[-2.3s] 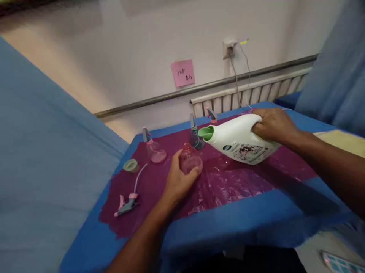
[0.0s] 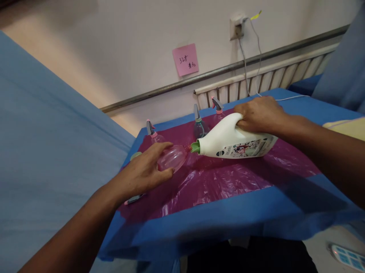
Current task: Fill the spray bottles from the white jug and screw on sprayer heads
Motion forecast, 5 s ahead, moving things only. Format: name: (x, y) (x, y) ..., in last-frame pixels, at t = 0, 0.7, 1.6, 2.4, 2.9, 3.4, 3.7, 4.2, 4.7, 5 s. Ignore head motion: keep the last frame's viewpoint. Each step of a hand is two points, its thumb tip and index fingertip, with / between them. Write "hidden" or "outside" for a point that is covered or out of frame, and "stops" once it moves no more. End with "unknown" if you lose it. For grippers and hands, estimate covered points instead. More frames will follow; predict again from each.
clear pink spray bottle: (173, 158) (173, 158) (174, 160) (174, 160) (174, 160) (175, 160) (176, 159) (177, 159) (180, 158) (181, 158)
left hand: (173, 169)/(174, 146) (174, 170)/(177, 147) (170, 171)/(178, 149) (171, 170)/(177, 147) (171, 170)/(178, 147) (171, 170)/(180, 148) (171, 169)/(181, 147) (173, 168)/(182, 148) (174, 169)/(184, 147) (175, 167)/(186, 146)
right hand: (234, 121)/(237, 120) (232, 122)/(235, 121) (231, 124)/(234, 122) (229, 124)/(232, 122) (229, 124)/(232, 123) stops

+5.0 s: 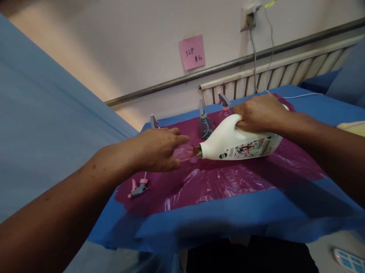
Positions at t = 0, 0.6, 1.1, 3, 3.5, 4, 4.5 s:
white jug with green spout: (240, 140) (240, 140) (241, 138) hidden hidden (266, 125) (266, 125)
clear pink spray bottle: (184, 153) (188, 150) (189, 147) (206, 153) (212, 154) stops
left hand: (178, 162)/(189, 142) (181, 159)/(192, 146) (181, 153)/(190, 139) (210, 162)/(201, 144) (219, 167)/(204, 145) (220, 169)/(207, 148) (217, 168)/(206, 148)

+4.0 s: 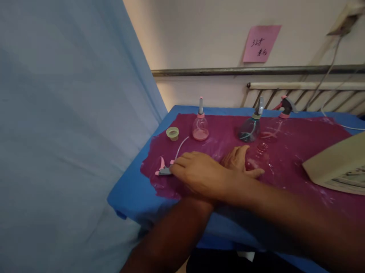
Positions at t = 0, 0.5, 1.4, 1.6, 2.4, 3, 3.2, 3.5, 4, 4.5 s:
clear pink spray bottle: (258, 158) (254, 159) (249, 156) (250, 156) (252, 156) (252, 156) (252, 157) (255, 156) stops
pink and grey sprayer head: (164, 169) (164, 168) (337, 80) (344, 76) (263, 129) (261, 132) (261, 132) (262, 131) (265, 130) (265, 130)
left hand: (262, 174)/(250, 147) (259, 172)/(248, 147) (255, 166)/(245, 144) (255, 166)/(245, 144) (255, 166)/(249, 147) (255, 166)/(250, 146) (255, 166)/(250, 145) (257, 166)/(257, 135) stops
right hand: (174, 174)/(168, 174) (171, 163)/(171, 167) (310, 109)/(323, 95) (314, 108)/(326, 97) (263, 141)/(258, 135) (260, 144)/(258, 137) (259, 145)/(260, 138) (256, 147)/(262, 139) (270, 140)/(268, 129) (263, 143)/(264, 128)

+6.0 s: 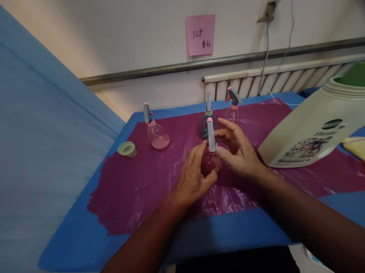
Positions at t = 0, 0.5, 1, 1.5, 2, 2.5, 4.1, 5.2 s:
clear pink spray bottle: (212, 162) (211, 163) (211, 163) (212, 163) (213, 161) (183, 135) (185, 130) (185, 130)
pink and grey sprayer head: (211, 135) (211, 135) (213, 135) (213, 135) (213, 136) (181, 108) stops
clear pink spray bottle: (159, 137) (159, 137) (159, 137) (159, 137) (159, 137) (159, 137) (156, 145) (211, 159)
pink and grey sprayer head: (148, 114) (148, 114) (148, 114) (148, 114) (148, 114) (148, 114) (147, 122) (215, 135)
left hand: (213, 170)/(208, 141) (213, 169)/(207, 140) (213, 170)/(207, 140) (213, 170)/(208, 141) (216, 171)/(203, 142) (154, 146)/(159, 138) (98, 151)/(125, 150) (217, 167)/(208, 146)
right hand: (212, 150)/(215, 121) (209, 151)/(214, 124) (209, 151)/(214, 125) (211, 152)/(216, 127) (208, 155)/(212, 144) (180, 121)/(183, 115) (145, 135)/(150, 128) (207, 153)/(217, 139)

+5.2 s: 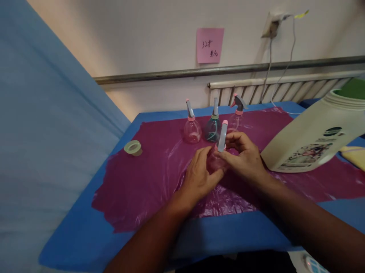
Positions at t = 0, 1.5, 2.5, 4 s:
clear pink spray bottle: (217, 160) (217, 167) (218, 166) (217, 162)
pink and grey sprayer head: (223, 136) (219, 147) (261, 138) (291, 117)
left hand: (223, 168)/(215, 147) (222, 168)/(219, 153) (226, 172)/(213, 145) (129, 185)/(127, 179)
right hand: (215, 153)/(224, 140) (221, 151)/(220, 141) (245, 149)/(236, 128) (279, 116)/(268, 118)

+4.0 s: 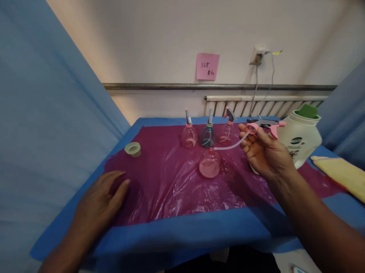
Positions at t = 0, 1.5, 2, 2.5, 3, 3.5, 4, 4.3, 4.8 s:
white jug with green spout: (298, 138) (298, 138) (298, 138) (298, 138) (292, 141) (305, 140) (280, 143) (271, 145) (265, 148)
clear pink spray bottle: (209, 165) (209, 165) (209, 165) (207, 162) (207, 163) (198, 166) (194, 161) (192, 157) (191, 158)
pink and grey sprayer head: (263, 127) (137, 191) (145, 185) stops
left hand: (129, 181)/(127, 176) (153, 217)/(161, 209) (213, 174)/(195, 151) (214, 166)/(200, 149) (213, 166)/(201, 150) (203, 170)/(191, 153) (199, 165)/(188, 147) (197, 164)/(188, 143) (195, 169)/(185, 147)
right hand: (257, 126)/(250, 128) (146, 189)/(139, 186) (246, 177)/(241, 164) (311, 143)/(321, 133) (291, 141)/(289, 141) (307, 135)/(304, 133) (281, 133)/(278, 133) (272, 134)/(271, 134) (265, 134)/(265, 135)

